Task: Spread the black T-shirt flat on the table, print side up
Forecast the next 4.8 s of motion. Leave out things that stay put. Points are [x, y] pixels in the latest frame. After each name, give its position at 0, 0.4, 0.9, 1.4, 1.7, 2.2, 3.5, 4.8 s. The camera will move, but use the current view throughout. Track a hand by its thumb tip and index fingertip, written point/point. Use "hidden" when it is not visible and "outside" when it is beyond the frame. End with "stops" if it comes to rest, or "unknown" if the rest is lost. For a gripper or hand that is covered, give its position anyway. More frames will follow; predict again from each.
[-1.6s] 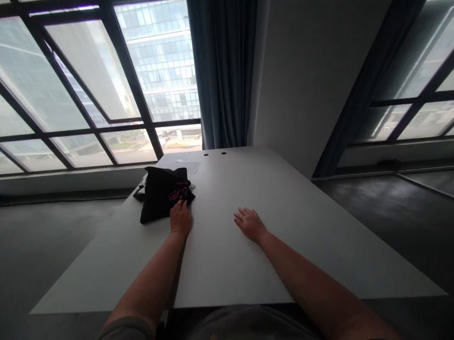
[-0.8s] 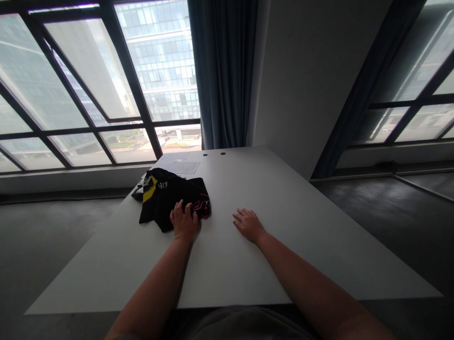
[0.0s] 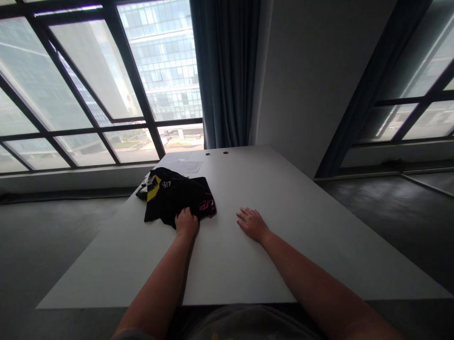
black T-shirt with pink print: [187, 201] [191, 202] [200, 208] [201, 208] [201, 208] [200, 208] [209, 210] [212, 215]
left hand: [192, 216]/[189, 208] [214, 223]/[213, 214] [234, 234]/[232, 235] [209, 216]/[204, 204] [211, 218]/[208, 205] [210, 216]/[204, 204] [243, 236]/[243, 236] [214, 215]/[214, 209]
right hand: [239, 221]/[237, 214] [240, 218]/[237, 211] [241, 215]/[237, 206] [235, 228]/[231, 222] [236, 228]/[231, 221] [239, 229]/[233, 222] [245, 220]/[236, 213] [239, 237]/[234, 238]

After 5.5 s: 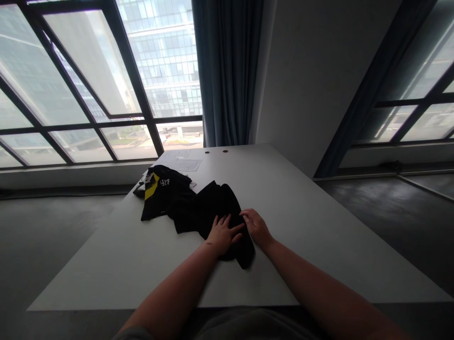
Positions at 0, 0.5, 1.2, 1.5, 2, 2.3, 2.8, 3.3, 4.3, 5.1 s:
black T-shirt with pink print: [215, 218] [216, 218] [217, 217] [219, 218] [228, 216] [234, 218] [236, 218] [236, 219] [236, 221] [235, 228]
left hand: [242, 235]/[242, 223] [244, 238]/[246, 230] [241, 235]/[242, 226] [236, 229]/[236, 220] [231, 225]/[228, 212] stops
right hand: [246, 218]/[240, 217] [226, 205]/[220, 198] [239, 204]/[240, 197] [244, 205]/[245, 198] [259, 204]/[261, 198] [271, 204]/[273, 199] [275, 208]/[276, 203] [256, 209]/[254, 202] [255, 218]/[254, 217] [251, 226]/[246, 226]

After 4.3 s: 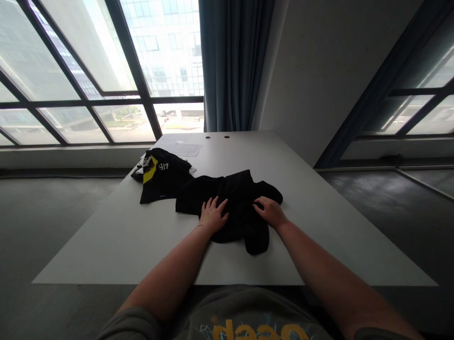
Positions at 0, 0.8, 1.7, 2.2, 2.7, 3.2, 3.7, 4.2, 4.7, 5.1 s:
black T-shirt with pink print: [236, 207] [235, 214] [239, 212] [249, 214] [251, 215] [250, 214] [249, 222] [250, 226] [249, 231] [248, 233]
right hand: [255, 204]/[254, 204] [250, 212]/[246, 212] [262, 195]/[265, 186] [290, 194]/[298, 190] [299, 193]/[301, 188] [266, 195]/[268, 185] [267, 206]/[268, 202] [273, 228]/[267, 224] [253, 192]/[250, 188] [248, 202]/[247, 195]

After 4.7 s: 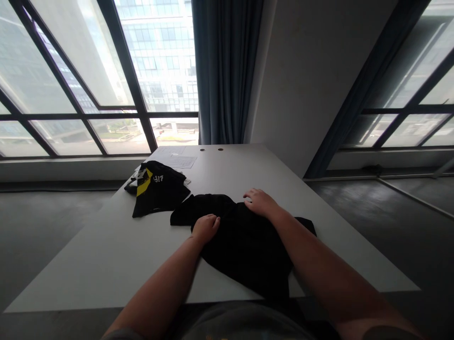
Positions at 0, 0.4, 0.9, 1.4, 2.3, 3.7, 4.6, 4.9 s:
left hand: [219, 217]/[217, 227] [219, 219]/[218, 224] [218, 218]/[221, 214] [222, 221]/[225, 214] [218, 224]/[221, 217] [208, 209]/[210, 208] [212, 224]/[218, 222] [209, 222]/[212, 217]
right hand: [246, 203]/[244, 199] [243, 213]/[241, 206] [245, 212]/[244, 211] [242, 210]/[242, 215] [238, 220]/[236, 221] [248, 217]/[244, 213] [247, 221]/[246, 224] [244, 226]/[240, 226]

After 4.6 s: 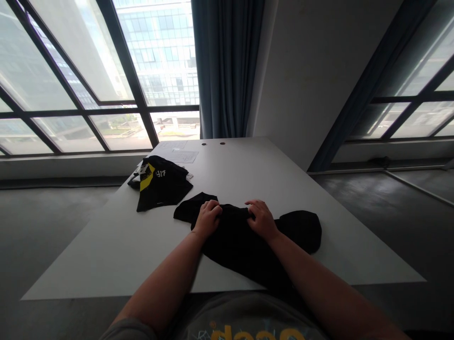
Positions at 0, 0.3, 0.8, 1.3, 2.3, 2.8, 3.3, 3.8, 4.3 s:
left hand: [215, 218]/[221, 215] [211, 215]/[215, 211] [224, 219]/[225, 209] [223, 213]/[221, 216] [224, 213]/[227, 212] [226, 218]/[228, 213] [225, 218]/[228, 214] [224, 214]/[226, 213] [212, 209]/[209, 199]
right hand: [250, 215]/[248, 217] [247, 219]/[243, 220] [246, 216]/[244, 211] [248, 209]/[253, 217] [250, 208]/[249, 210] [257, 204]/[253, 203] [250, 207]/[251, 203] [250, 207]/[250, 201] [246, 211]/[244, 197]

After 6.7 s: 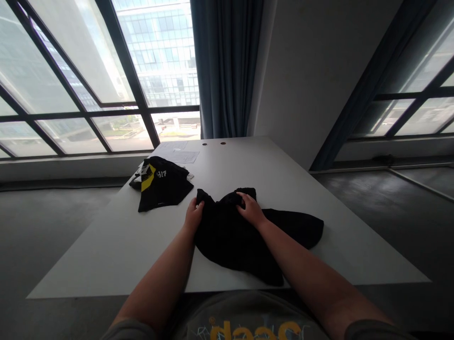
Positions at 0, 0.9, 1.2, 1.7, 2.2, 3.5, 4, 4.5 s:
black T-shirt with pink print: [243, 236] [246, 234] [247, 236] [246, 236] [246, 237] [243, 239] [250, 233] [255, 231]
left hand: [203, 201]/[202, 198] [217, 210]/[218, 201] [221, 212]/[225, 204] [211, 204]/[211, 197] [208, 201]/[214, 200] [220, 207]/[227, 209] [196, 207]/[196, 215] [186, 201]/[187, 201]
right hand: [238, 205]/[236, 193] [230, 211]/[225, 201] [230, 215]/[222, 203] [227, 219]/[227, 224] [225, 226]/[222, 215] [225, 233]/[230, 235] [236, 225]/[239, 224] [262, 199]/[265, 201]

